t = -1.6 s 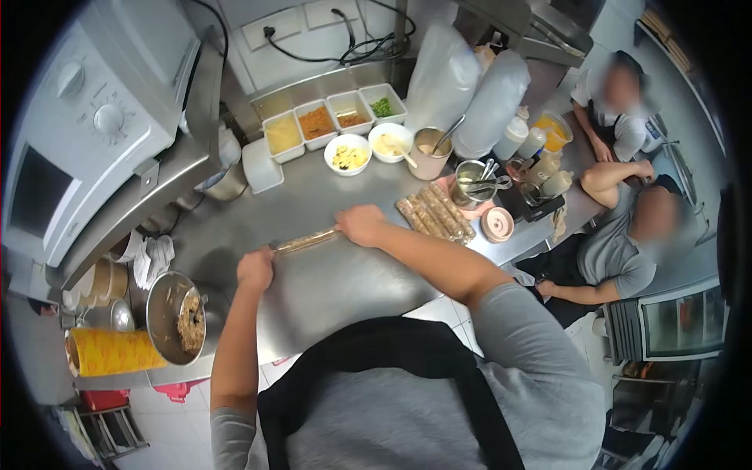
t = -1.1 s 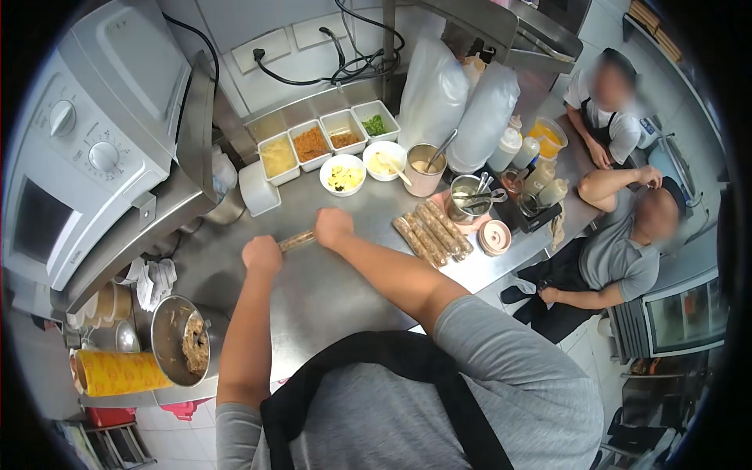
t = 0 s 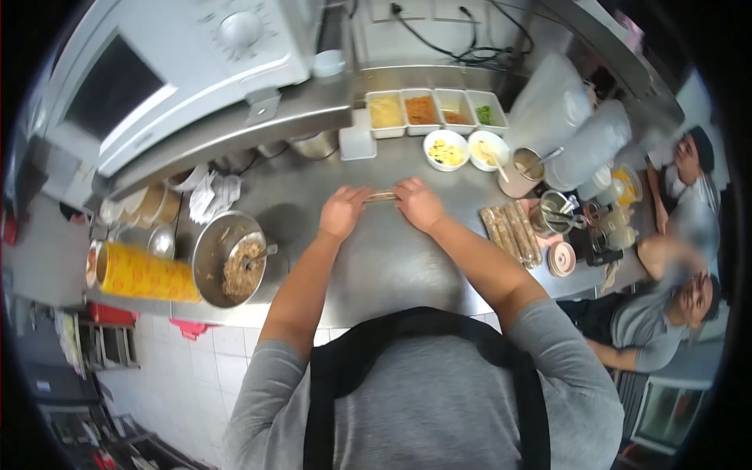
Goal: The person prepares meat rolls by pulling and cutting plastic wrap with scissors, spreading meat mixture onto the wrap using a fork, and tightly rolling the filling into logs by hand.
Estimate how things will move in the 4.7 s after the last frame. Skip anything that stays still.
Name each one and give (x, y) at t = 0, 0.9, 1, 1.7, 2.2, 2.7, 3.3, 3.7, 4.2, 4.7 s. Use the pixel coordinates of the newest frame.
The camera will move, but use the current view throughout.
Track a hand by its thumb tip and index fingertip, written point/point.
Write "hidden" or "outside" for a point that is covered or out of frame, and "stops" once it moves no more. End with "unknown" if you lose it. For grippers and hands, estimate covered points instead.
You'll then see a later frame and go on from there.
plastic-wrapped meat log: (381, 196) (499, 242) (501, 245) (502, 251) (502, 250) (501, 251) (498, 244) stops
yellow plastic wrap roll: (149, 276) (149, 276) (149, 276) (149, 276) (149, 276) (149, 276) (149, 276) (149, 276) (143, 335) (265, 349)
left hand: (364, 206)/(369, 192) (502, 220)/(511, 218) (506, 220)/(515, 218) (504, 255)/(520, 218) (510, 252)/(517, 212) (513, 236)/(508, 204) (495, 299)/(510, 247) (124, 258)/(99, 258) (97, 323)/(93, 323) (187, 406)/(184, 397)
right hand: (398, 200)/(395, 194) (517, 254)/(523, 251) (520, 256)/(525, 253) (575, 255)/(608, 234) (517, 263)/(523, 236) (513, 262)/(520, 236) (499, 270)/(506, 230) (322, 330)/(302, 304) (265, 365)/(267, 351) (381, 335)/(369, 322)

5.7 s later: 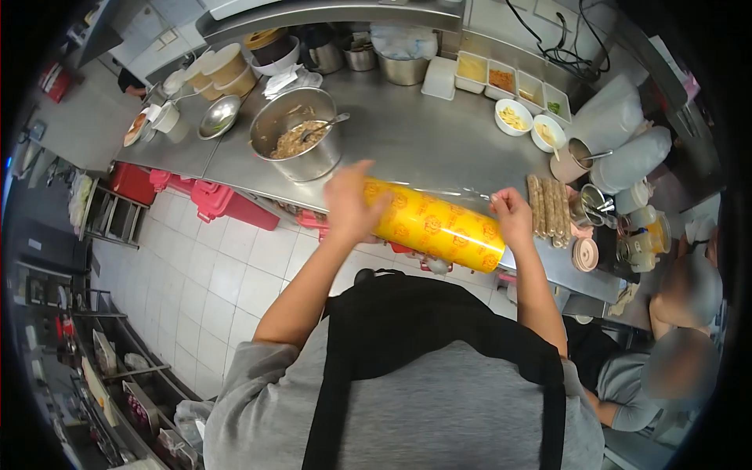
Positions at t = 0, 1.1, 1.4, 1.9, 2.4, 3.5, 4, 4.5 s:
yellow plastic wrap roll: (435, 227) (415, 256) (415, 256) (415, 256) (415, 256) (402, 267) (412, 268) (421, 270)
red-handled scissors: hidden hidden hidden hidden hidden (254, 156) (256, 144) (248, 181)
clear plastic wrap sheet: (441, 196) (440, 182) (438, 185) (434, 191) (428, 194) (426, 183) stops
left hand: (383, 189)/(367, 165) (390, 124)/(398, 119) (394, 124)/(405, 119) (399, 128)/(395, 121) (429, 176)/(438, 155) (360, 256)/(365, 252) (367, 262)/(368, 250) (368, 279)/(373, 266)
right hand: (493, 196)/(495, 200) (513, 160)/(516, 165) (500, 150)/(504, 153) (493, 161)/(488, 160) (448, 172)/(454, 153) (477, 279)/(486, 284) (242, 172)/(249, 157) (261, 189)/(264, 185)

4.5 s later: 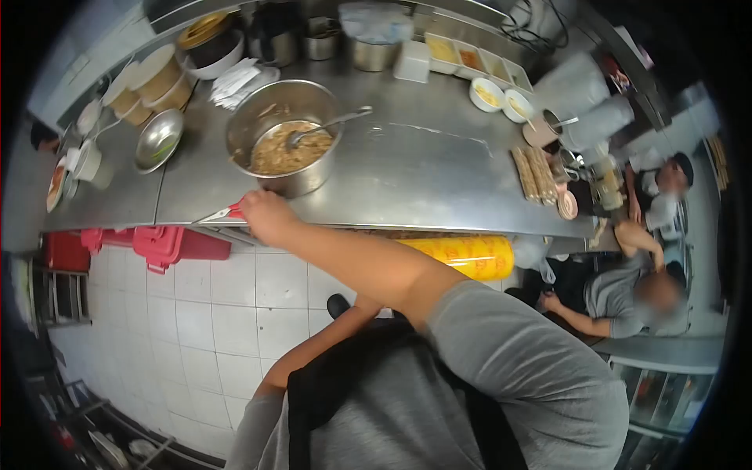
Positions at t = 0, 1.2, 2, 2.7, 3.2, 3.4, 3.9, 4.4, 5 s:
yellow plastic wrap roll: (452, 257) (436, 269) (438, 269) (437, 266) (438, 269) (431, 278) (253, 335) (142, 160) (159, 127)
red-handled scissors: (231, 211) (515, 247) (514, 244) (495, 239) (459, 239) (416, 236) (295, 226) (227, 165) (212, 158)
left hand: (398, 283)/(395, 268) (393, 280)/(388, 272) (393, 279)/(389, 267) (391, 277)/(386, 264) (398, 283)/(393, 268) (402, 289)/(396, 275) (268, 347)/(239, 338) (118, 145)/(100, 140) (131, 88)/(111, 66)
right hand: (249, 218)/(250, 211) (528, 263)/(518, 247) (529, 263)/(519, 246) (512, 259)/(500, 241) (477, 263)/(467, 247) (438, 267)/(427, 246) (340, 254)/(324, 244) (211, 204)/(214, 200) (207, 196)/(202, 192)

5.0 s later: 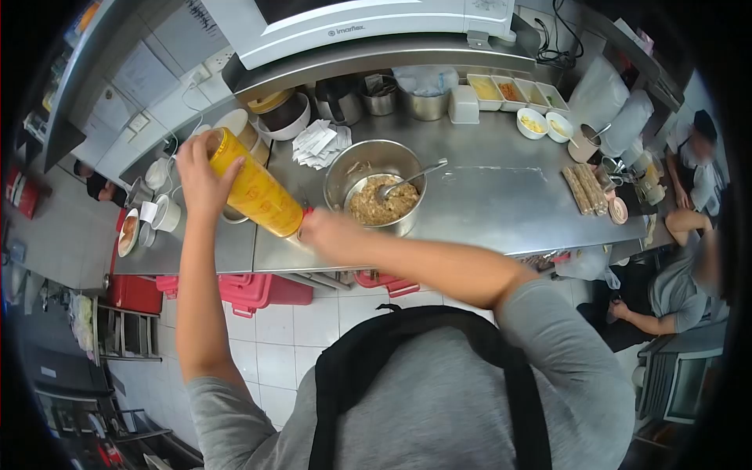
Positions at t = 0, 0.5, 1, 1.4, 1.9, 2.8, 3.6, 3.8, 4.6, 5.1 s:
red-handled scissors: (309, 213) (313, 229) stops
metal fork: (414, 177) (384, 172) (367, 185) (366, 188) (438, 194) (541, 210) (549, 209) (548, 214) (542, 216) (548, 211)
portion of meat mixture: hidden hidden hidden hidden hidden (522, 203) (535, 206) (538, 203) (528, 210) (536, 212)
left hand: (237, 153)/(212, 132) (350, 210)/(338, 212) (331, 198)/(324, 196) (329, 198)/(325, 198) (326, 201)/(324, 198) (447, 258)/(440, 236) (469, 221)/(456, 207) stops
right hand: (320, 246)/(313, 242) (402, 166)/(404, 164) (386, 190)/(389, 188) (384, 187)/(387, 187) (381, 211)/(385, 208) (564, 226)/(558, 216) (565, 218)/(561, 215) (566, 221)/(561, 216) (556, 219)/(548, 216) (567, 222)/(558, 213)

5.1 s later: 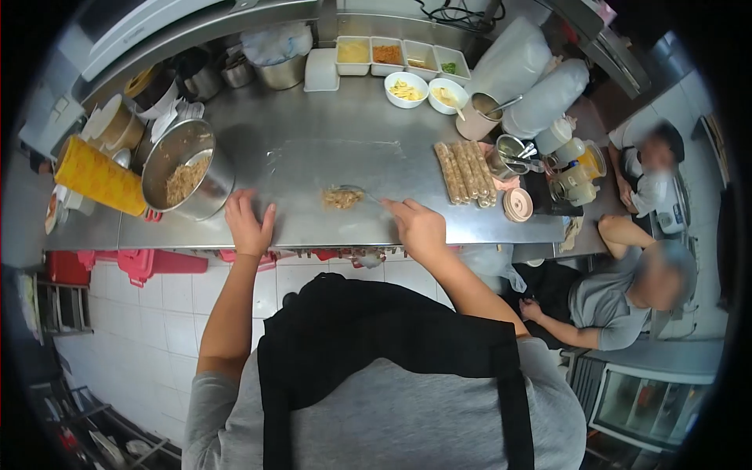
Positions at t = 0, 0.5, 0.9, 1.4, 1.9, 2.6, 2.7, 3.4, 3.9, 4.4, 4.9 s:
metal fork: (371, 197) (370, 196) (372, 195) (382, 203) (394, 201) (362, 204) (362, 207) (378, 179) (354, 195) (376, 194) (369, 180)
portion of meat mixture: (342, 199) (330, 195) (337, 197) (346, 200) (348, 197) (342, 199) (343, 200) (329, 197) (325, 202) (334, 199) (334, 197)
right hand: (401, 214)/(388, 201) (399, 211)/(388, 201) (401, 208)/(387, 201) (408, 218)/(399, 211) (415, 220)/(405, 210) (382, 216)/(375, 212) (384, 219)/(375, 214) (389, 184)/(384, 182) (384, 202)/(376, 198) (401, 205)/(396, 200) (389, 190)/(384, 186)

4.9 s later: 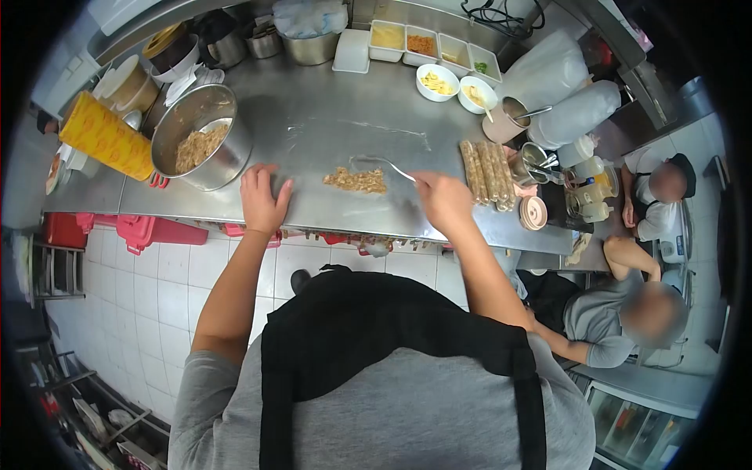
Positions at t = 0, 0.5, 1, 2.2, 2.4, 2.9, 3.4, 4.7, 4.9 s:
metal fork: (396, 168) (314, 118) (165, 140) (344, 102) (366, 174) (380, 188) (379, 177) (382, 183) (363, 183)
portion of meat mixture: (356, 181) (356, 181) (356, 181) (356, 181) (356, 181) (344, 181) (327, 181) (323, 175) (319, 176)
portion of meat mixture: hidden hidden hidden (298, 83) (339, 157) (354, 178) (347, 156) (341, 176) (338, 176)
left hand: (287, 182)/(274, 167) (196, 196)/(180, 193) (172, 174)/(157, 163) (172, 220)/(149, 198) (216, 223)/(197, 200) outside (277, 211)/(287, 198) (265, 190)/(263, 170) (265, 190)/(263, 170)
right hand: (416, 181)/(411, 177) (355, 130)/(343, 122) (176, 154)/(181, 150) (374, 137)/(355, 111) (391, 202)/(381, 187) (400, 209)/(391, 197) (402, 206)/(393, 194) (403, 198)/(398, 192) (386, 196)/(379, 191)

